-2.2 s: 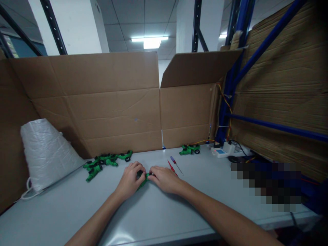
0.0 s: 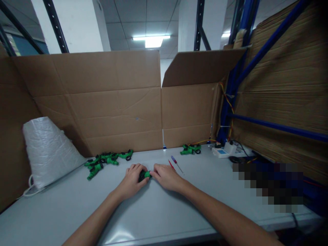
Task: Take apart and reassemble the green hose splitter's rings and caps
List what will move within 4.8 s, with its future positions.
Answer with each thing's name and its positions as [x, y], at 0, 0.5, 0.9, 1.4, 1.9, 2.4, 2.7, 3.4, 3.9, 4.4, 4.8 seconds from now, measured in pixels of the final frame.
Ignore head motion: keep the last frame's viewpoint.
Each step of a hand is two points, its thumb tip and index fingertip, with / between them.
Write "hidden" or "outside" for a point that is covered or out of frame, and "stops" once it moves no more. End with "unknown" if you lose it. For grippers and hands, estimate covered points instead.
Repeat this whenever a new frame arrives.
left hand: [148, 178]/[148, 174] [148, 178]/[147, 175] [149, 179]/[148, 173] [136, 162]/[137, 164] [142, 166]/[142, 166] [141, 172]/[145, 167] [143, 172]/[147, 168] [142, 176]/[147, 175] [149, 177]/[147, 175] [149, 175]/[148, 174] [148, 174]/[147, 173]
right hand: [152, 172]/[155, 174] [157, 170]/[157, 172] [161, 172]/[157, 173] [162, 173]/[157, 172] [162, 171]/[156, 172] [164, 172]/[158, 173] [162, 171]/[158, 172] [157, 166]/[154, 167] [154, 169]/[154, 170] stops

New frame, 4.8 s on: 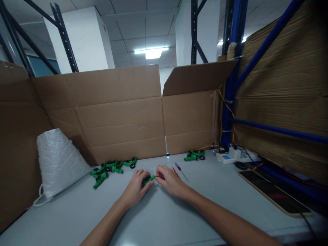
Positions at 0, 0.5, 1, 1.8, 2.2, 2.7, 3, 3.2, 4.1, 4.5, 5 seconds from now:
right hand: [159, 178]/[159, 179] [157, 179]/[159, 180] [158, 178]/[158, 178] [157, 175]/[157, 175] [156, 175]/[157, 176] [156, 176]/[156, 177] [156, 174]/[156, 176] [156, 174]/[156, 175] [154, 175]/[155, 177] [155, 172]/[156, 175] [156, 172]/[157, 176]

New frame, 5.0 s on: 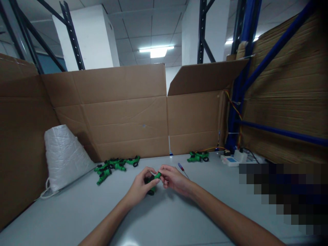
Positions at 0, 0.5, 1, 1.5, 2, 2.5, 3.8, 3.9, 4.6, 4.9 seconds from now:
green hose splitter: [152, 181] [152, 180] [142, 172] [140, 175] [145, 177] [147, 178] stops
small white washer: hidden hidden hidden hidden hidden [159, 168] [153, 177] stops
left hand: [158, 180]/[157, 175] [158, 183]/[157, 174] [147, 167]/[146, 169] [140, 161]/[143, 170] [146, 166]/[146, 164] [149, 168]/[147, 165] [151, 170]/[149, 166] stops
right hand: [159, 171]/[160, 175] [159, 171]/[161, 176] [165, 177]/[163, 178] [173, 175]/[171, 175] [163, 169]/[163, 173] [159, 169]/[160, 172] [155, 176]/[154, 178] [156, 177]/[155, 178] [155, 179]/[154, 181] [155, 180]/[154, 181]

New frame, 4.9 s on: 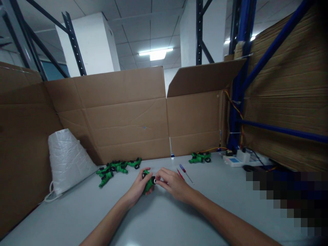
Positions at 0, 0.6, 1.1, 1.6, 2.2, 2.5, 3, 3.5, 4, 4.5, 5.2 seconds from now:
right hand: [157, 182]/[156, 183] [157, 180]/[156, 182] [157, 182]/[156, 183] [155, 181]/[157, 179] [154, 185]/[154, 180] [155, 188]/[155, 182] [154, 188]/[155, 182] [155, 188]/[155, 183] [155, 188]/[155, 183] [157, 189]/[155, 183] [155, 179]/[155, 176]

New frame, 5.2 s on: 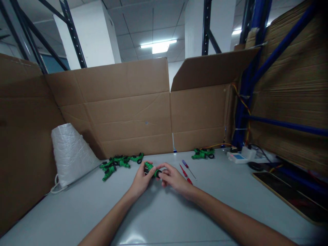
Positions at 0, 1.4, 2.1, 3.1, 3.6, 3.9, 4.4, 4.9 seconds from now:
green hose splitter: [152, 170] [155, 170] [156, 171] [158, 170] stops
left hand: [156, 167]/[152, 165] [159, 173]/[156, 169] [160, 175]/[156, 175] [158, 175]/[159, 172] [160, 177]/[157, 178] [159, 175]/[158, 173] stops
right hand: [158, 174]/[157, 171] [160, 169]/[160, 167] [161, 171]/[160, 168] [161, 170]/[160, 168] [161, 172]/[160, 171] [161, 171]/[161, 169] [163, 170]/[163, 168] [163, 170]/[163, 168]

